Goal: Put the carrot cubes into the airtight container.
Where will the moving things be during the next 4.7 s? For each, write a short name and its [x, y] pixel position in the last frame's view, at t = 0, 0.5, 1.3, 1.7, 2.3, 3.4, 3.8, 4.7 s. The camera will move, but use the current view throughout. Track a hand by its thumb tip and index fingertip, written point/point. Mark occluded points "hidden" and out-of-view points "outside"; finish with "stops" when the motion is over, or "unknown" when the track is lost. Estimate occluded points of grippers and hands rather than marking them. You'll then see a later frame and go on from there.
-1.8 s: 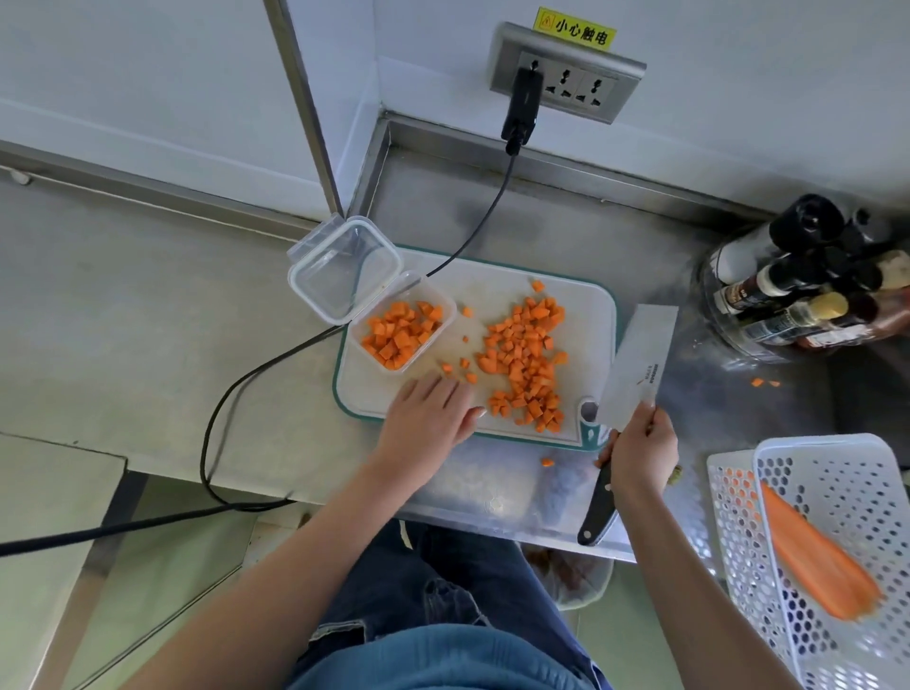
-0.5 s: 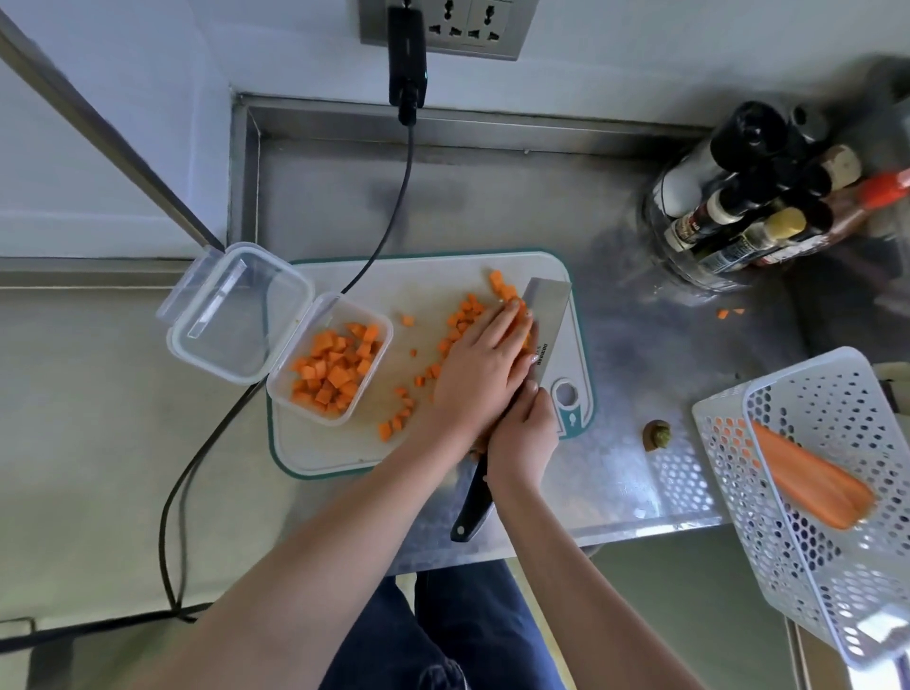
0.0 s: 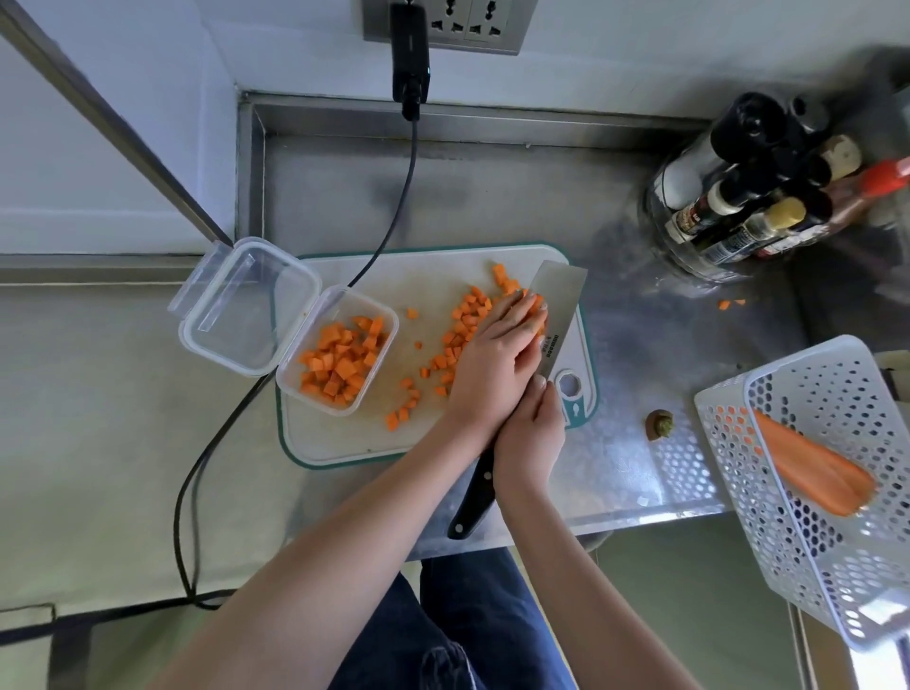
cleaver with black handle: [545, 353] [388, 328] [400, 339] [479, 312] [521, 303] [519, 399] [518, 382] [525, 363]
pile of carrot cubes: [472, 327] [469, 350] [469, 350] [469, 350] [474, 348] [476, 353] [479, 349] [508, 334]
left hand: [533, 331]/[540, 309] [370, 314]/[374, 281] [386, 338]/[399, 308] [347, 355]/[351, 337] [402, 421]/[404, 401] [452, 375]/[442, 333] [482, 412]/[458, 340] [520, 332]/[523, 308]
right hand: [541, 378]/[512, 394] [388, 367]/[358, 385] [399, 377]/[370, 402] [497, 337]/[479, 370] [555, 354]/[559, 351] [515, 428]/[495, 446] [512, 407]/[494, 434] [518, 395]/[504, 421]

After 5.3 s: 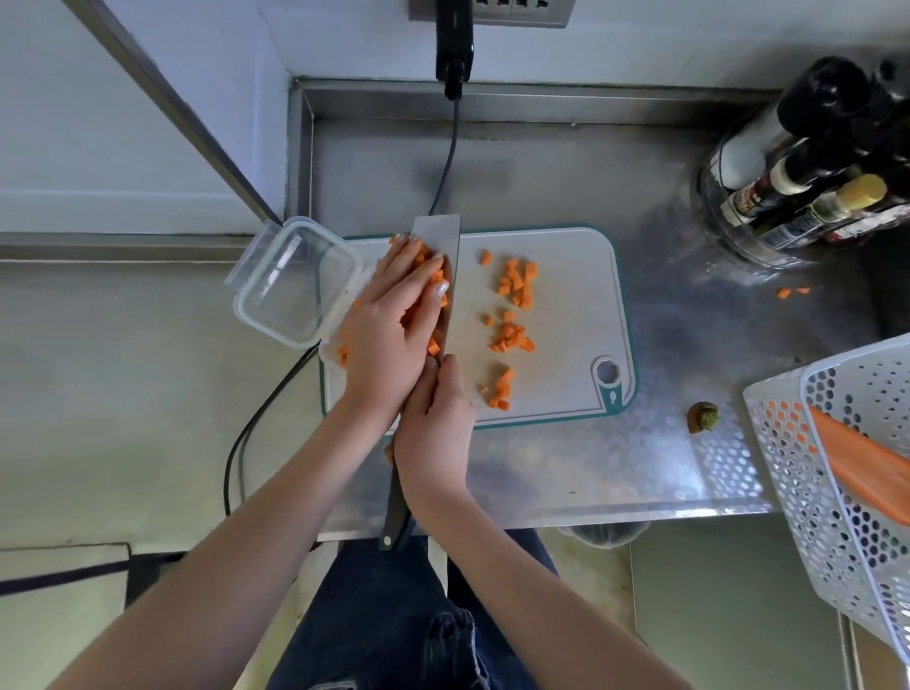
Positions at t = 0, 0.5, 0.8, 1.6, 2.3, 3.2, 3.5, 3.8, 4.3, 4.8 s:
cleaver with black handle: [441, 316] [412, 326] [413, 325] [420, 315] [433, 304] [438, 303] [584, 243] [555, 253] [542, 320] [597, 369]
pile of carrot cubes: [434, 296] [397, 305] [386, 305] [385, 312] [507, 324] [507, 324] [507, 324] [507, 324] [506, 344] [516, 345]
left hand: [433, 282]/[433, 257] [416, 301]/[410, 289] [391, 301]/[385, 292] [375, 314]/[386, 299] [373, 333]/[388, 300] [403, 367]/[410, 335] [435, 415]/[443, 376] [505, 430]/[500, 422] [478, 395]/[485, 378] [500, 321]/[480, 299]
right hand: [432, 359]/[418, 392] [405, 365]/[386, 393] [419, 364]/[401, 390] [430, 350]/[413, 380] [446, 337]/[433, 368] [462, 340]/[445, 363] [599, 288]/[601, 306] [601, 276]/[601, 269] [586, 349]/[593, 348] [605, 390]/[590, 417]

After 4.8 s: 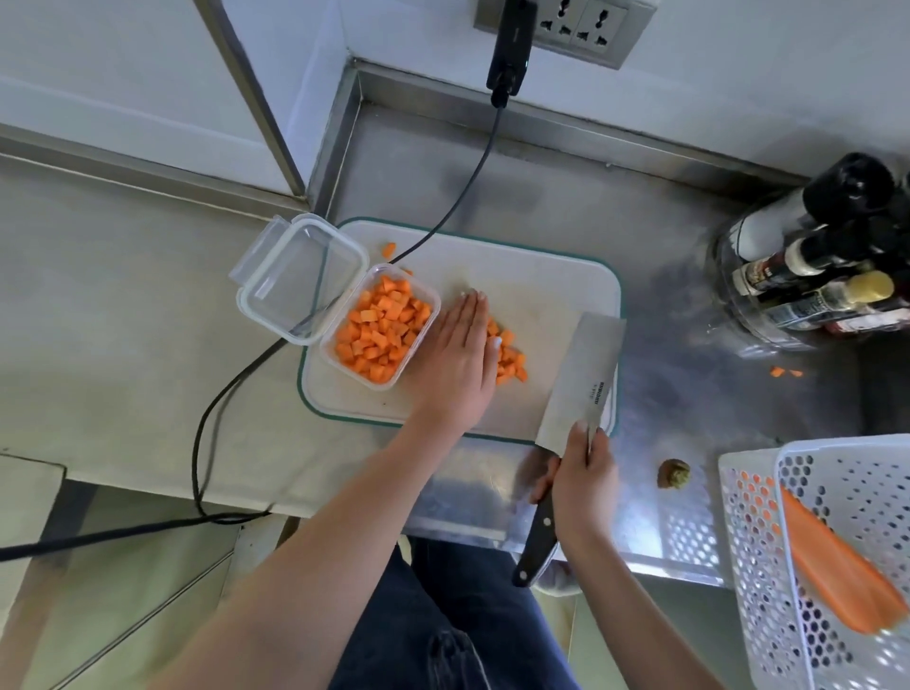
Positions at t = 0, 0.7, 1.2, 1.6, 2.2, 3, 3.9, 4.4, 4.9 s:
cleaver with black handle: [579, 398] [515, 376] [404, 315] [400, 336] [552, 365] stops
pile of carrot cubes: [503, 356] [509, 358] [404, 304] [376, 324] [339, 350] stops
left hand: [494, 331]/[480, 307] [517, 354]/[522, 331] [411, 299]/[415, 271] [404, 301]/[411, 286] [391, 311]/[385, 275] [338, 385]/[280, 357] [242, 352]/[218, 340] [362, 413]/[362, 383] [447, 397]/[441, 350]
right hand: [582, 424]/[562, 448] [510, 410]/[489, 426] [401, 362]/[382, 386] [406, 374]/[392, 405] [573, 386]/[555, 416] [482, 391]/[473, 372] [547, 297]/[571, 275] [393, 261]/[372, 239] [568, 383]/[591, 359]

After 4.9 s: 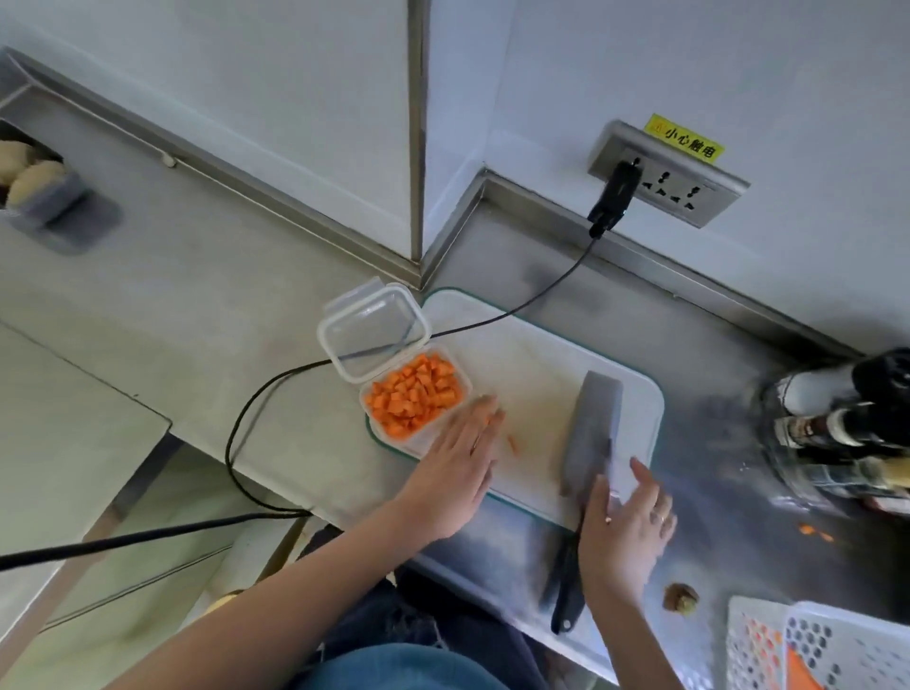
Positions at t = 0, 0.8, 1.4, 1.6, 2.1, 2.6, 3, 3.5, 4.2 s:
cleaver with black handle: [591, 452] [527, 438] [428, 400] [497, 422] [525, 436] [461, 379] [542, 421] [560, 526] [560, 526]
left hand: [489, 458]/[494, 415] [543, 469]/[538, 416] [450, 415]/[449, 359] [429, 398]/[418, 348] [543, 451]/[520, 406] [494, 409]/[462, 352] [400, 414]/[330, 348] [407, 447]/[330, 341] [369, 384]/[378, 347]
right hand: [599, 477]/[624, 462] [500, 523]/[503, 509] [424, 477]/[428, 464] [493, 494]/[502, 477] [511, 511]/[513, 502] [448, 472]/[456, 458] [548, 471]/[559, 464] [457, 429]/[463, 372] [506, 315]/[497, 291]

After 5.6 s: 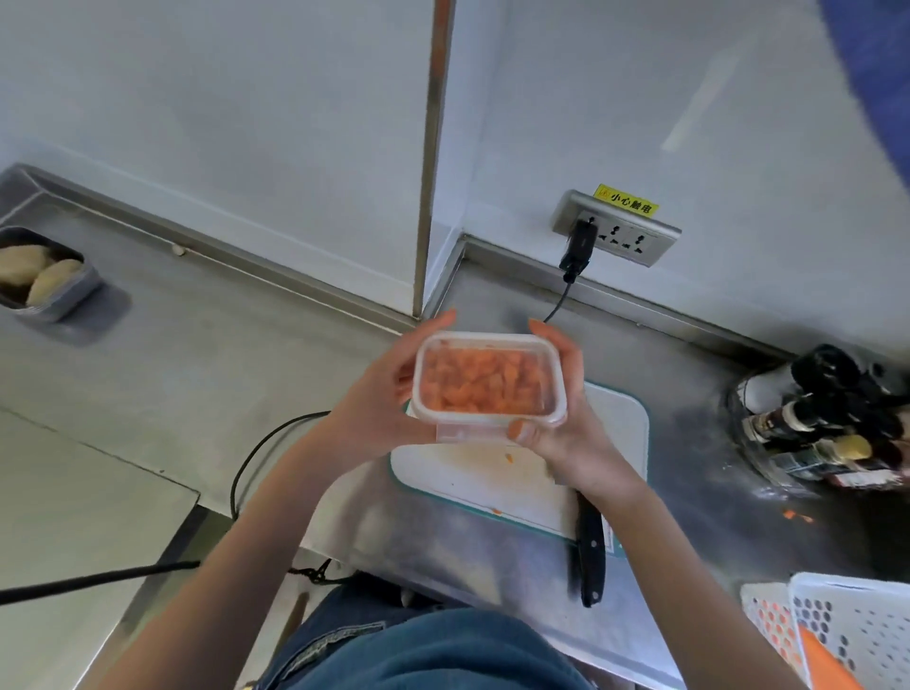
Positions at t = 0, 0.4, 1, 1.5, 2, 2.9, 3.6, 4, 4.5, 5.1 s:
cleaver with black handle: [587, 512] [587, 512] [587, 512] [587, 512] [587, 512] [587, 512] [587, 512] [600, 433] [511, 445] [483, 476]
clear plastic container with hinged lid: [488, 384] [563, 358] [597, 375] [638, 434] [640, 440] [635, 377] [608, 341] stops
pile of carrot cubes: [485, 381] [564, 351] [598, 371] [631, 435] [632, 441] [635, 375] [609, 340] stops
left hand: [466, 438]/[455, 322] [532, 436]/[517, 271] [594, 459]/[569, 269] [669, 473]/[641, 350] [664, 497]/[671, 348] [487, 443]/[485, 403] [413, 421]/[401, 401] [402, 423]/[387, 421] [391, 433]/[383, 427] [394, 430]/[384, 427]
right hand: [491, 420]/[524, 337] [571, 410]/[602, 304] [605, 436]/[626, 337] [710, 420]/[690, 351] [717, 428]/[689, 393] [611, 407]/[646, 357] [608, 472]/[634, 471] [543, 540]/[567, 543] [464, 537]/[441, 579] [424, 566]/[446, 586]

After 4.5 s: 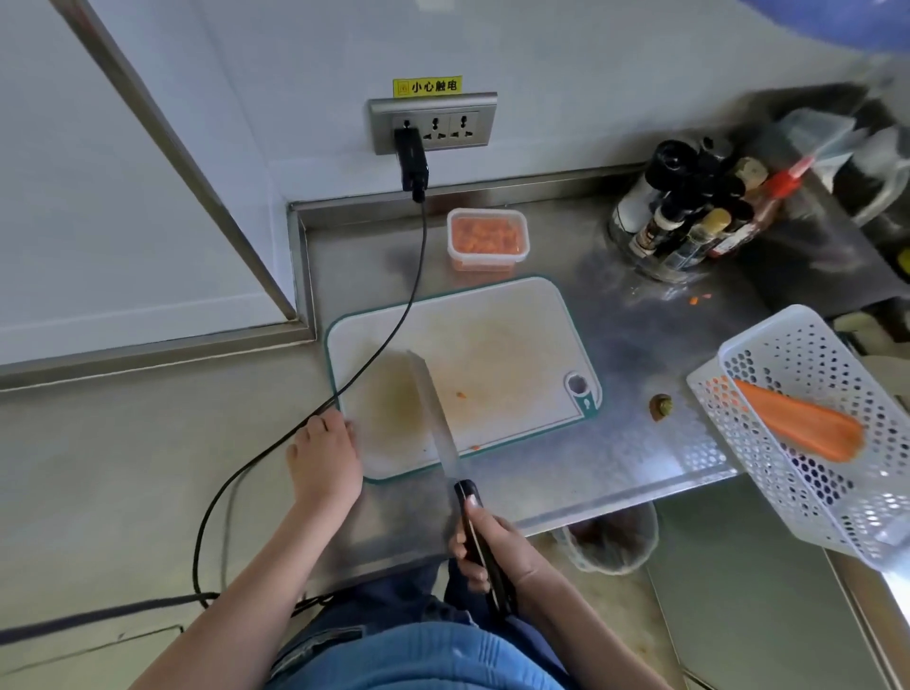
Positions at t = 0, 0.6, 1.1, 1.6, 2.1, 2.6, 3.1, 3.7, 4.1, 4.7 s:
cleaver with black handle: [439, 427] [433, 464] [456, 462] [623, 436] [646, 419] [700, 408] [751, 440] [634, 518] [689, 536] [818, 465]
left hand: [341, 441]/[330, 441] [342, 437]/[331, 440] [342, 436]/[330, 440] [338, 436]/[330, 439] [334, 423]/[331, 438] [361, 411]/[343, 409] [490, 439]/[450, 404] [473, 447]/[443, 403] [463, 439]/[450, 388] [461, 436]/[451, 387]
right hand: [460, 493]/[461, 539] [440, 537]/[468, 537] [460, 518]/[460, 554] [573, 496]/[561, 540] [579, 499]/[568, 537] [595, 491]/[581, 527] [630, 511]/[611, 548] [572, 606]/[579, 654] [603, 589]/[597, 636] [612, 474]/[587, 506]

